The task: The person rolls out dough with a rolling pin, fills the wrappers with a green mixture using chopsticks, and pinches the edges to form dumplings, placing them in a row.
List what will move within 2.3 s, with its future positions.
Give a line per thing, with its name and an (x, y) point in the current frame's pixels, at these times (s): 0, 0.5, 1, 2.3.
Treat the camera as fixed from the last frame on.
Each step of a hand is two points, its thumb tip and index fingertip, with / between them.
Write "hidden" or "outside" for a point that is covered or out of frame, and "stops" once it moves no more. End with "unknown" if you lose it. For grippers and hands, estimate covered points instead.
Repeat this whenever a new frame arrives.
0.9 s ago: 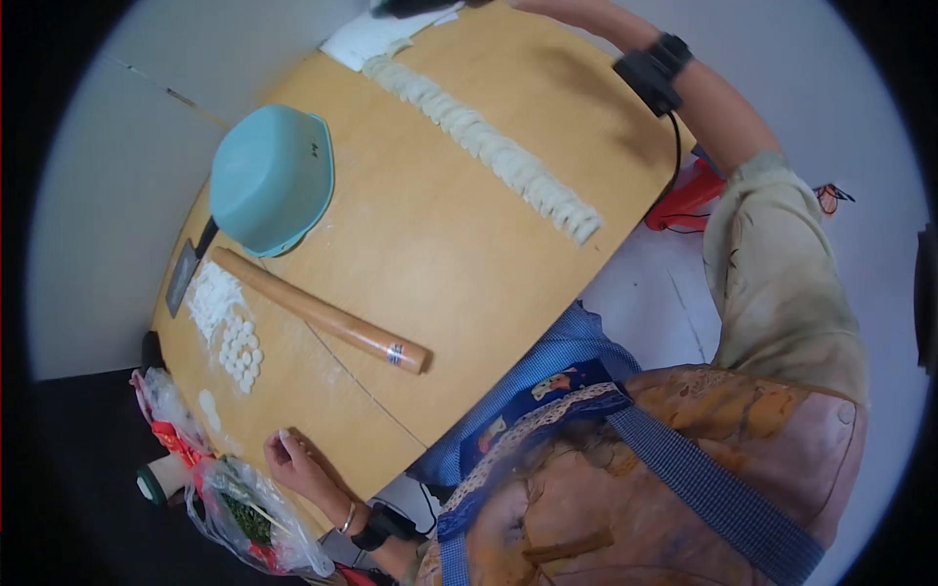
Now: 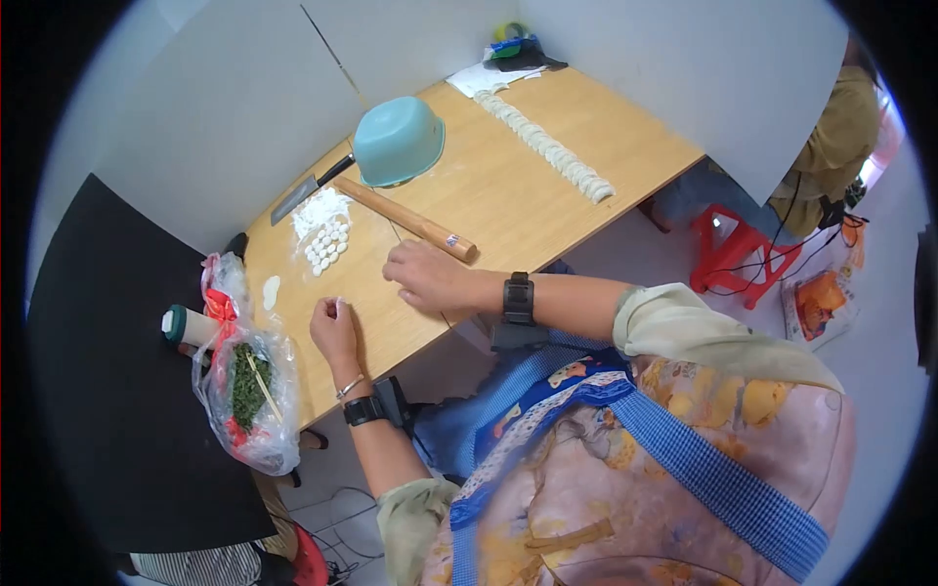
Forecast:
left hand: (340, 298)/(340, 302) (310, 321)/(310, 323) (264, 294)/(258, 302) (255, 270)/(251, 270)

